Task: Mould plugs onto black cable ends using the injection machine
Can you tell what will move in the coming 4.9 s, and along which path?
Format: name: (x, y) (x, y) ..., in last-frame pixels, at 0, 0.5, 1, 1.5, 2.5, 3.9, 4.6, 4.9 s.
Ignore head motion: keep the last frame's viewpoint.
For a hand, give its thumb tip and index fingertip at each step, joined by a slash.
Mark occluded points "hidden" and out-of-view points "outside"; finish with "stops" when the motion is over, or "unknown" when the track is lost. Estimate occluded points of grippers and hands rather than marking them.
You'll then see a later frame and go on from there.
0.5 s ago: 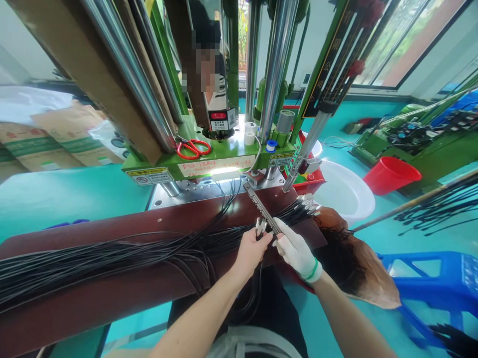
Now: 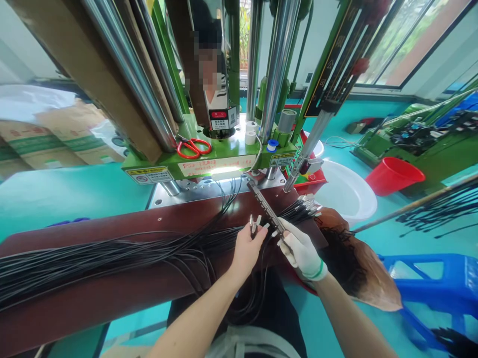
slotted metal jig bar: (267, 208) (264, 210) (269, 207) (266, 215) (265, 217) (263, 222) (265, 224) (254, 212)
bunch of black cables: (256, 278) (257, 279) (256, 276) (259, 277) (259, 274) (261, 273) (261, 271) (261, 249)
left hand: (266, 226)/(260, 233) (268, 228)/(263, 235) (249, 217)/(253, 222) (263, 226)/(260, 233) (245, 218)/(243, 229) (249, 217)/(245, 237) (250, 237)/(247, 237) (238, 248)/(240, 246)
right hand: (285, 230)/(277, 218) (283, 233)/(275, 220) (286, 230)/(278, 218) (285, 232)/(274, 221) (284, 234)/(275, 222) (288, 236)/(276, 225) (289, 241)/(276, 230) (274, 209)/(267, 211)

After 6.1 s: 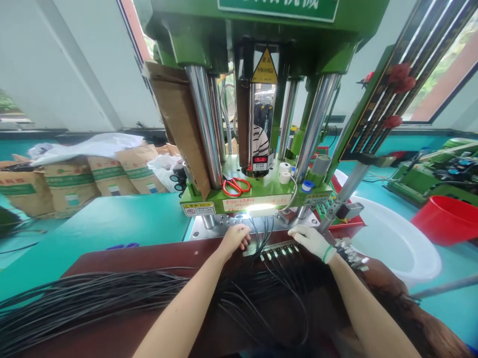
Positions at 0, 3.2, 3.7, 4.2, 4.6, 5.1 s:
slotted metal jig bar: hidden hidden (252, 210) (257, 212) (266, 226) (266, 231)
bunch of black cables: (261, 239) (269, 231) (273, 262) (250, 316) (85, 218) (177, 221)
left hand: (251, 231)/(251, 234) (268, 211)/(276, 214) (277, 253)/(280, 262) (255, 314)/(258, 334) (68, 198)/(80, 205) (167, 215)/(166, 219)

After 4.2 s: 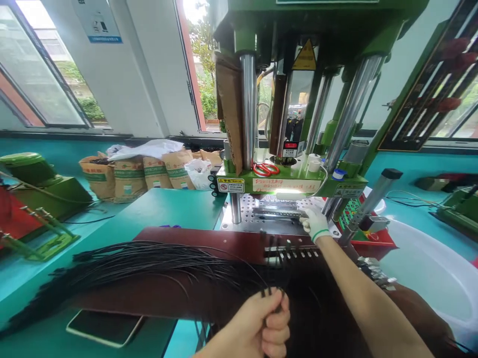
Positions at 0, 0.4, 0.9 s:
slotted metal jig bar: (279, 214) (286, 229) (286, 234)
bunch of black cables: (275, 283) (166, 196) (211, 213)
left hand: (278, 286)/(280, 301) (156, 181)/(162, 187) (204, 207)/(203, 210)
right hand: (304, 208)/(304, 209) (313, 232)/(309, 226) (324, 245)/(312, 239)

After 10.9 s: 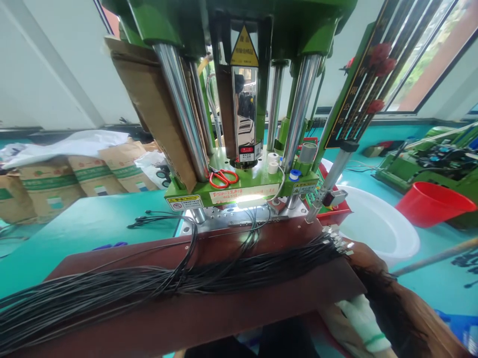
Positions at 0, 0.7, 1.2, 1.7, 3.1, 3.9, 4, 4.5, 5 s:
slotted metal jig bar: (252, 224) (252, 224) (252, 224) (252, 224) (252, 224) (252, 224) (252, 224) (260, 229) (295, 245)
bunch of black cables: hidden hidden hidden hidden (353, 321) (302, 336) (293, 330) (265, 322) (277, 339)
right hand: (338, 295)/(339, 291) (336, 297)/(333, 283) (340, 293)/(339, 287) (357, 315)/(345, 301) (343, 287)/(317, 281) (292, 284)/(272, 265) (287, 248)/(272, 237) (285, 239)/(279, 234) (310, 264)/(307, 275)

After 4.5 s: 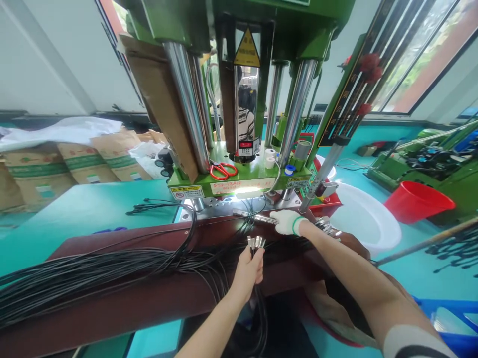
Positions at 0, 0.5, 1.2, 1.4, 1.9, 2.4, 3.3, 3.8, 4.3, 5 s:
slotted metal jig bar: (256, 217) (289, 231) (288, 230) (285, 230) (278, 232) (279, 232) (277, 231) (270, 240) stops
bunch of black cables: (258, 293) (268, 307) (270, 304) (269, 305) stops
left hand: (265, 245)/(260, 252) (292, 259)/(285, 261) (278, 246)/(279, 252) unknown
right hand: (279, 226)/(274, 222) (301, 246)/(297, 256) (298, 248)/(289, 241) (298, 248)/(288, 238) (292, 253)/(285, 239) (295, 252)/(285, 241) (294, 252)/(284, 242) (291, 259)/(280, 248) (292, 262)/(281, 249) (296, 259)/(284, 248)

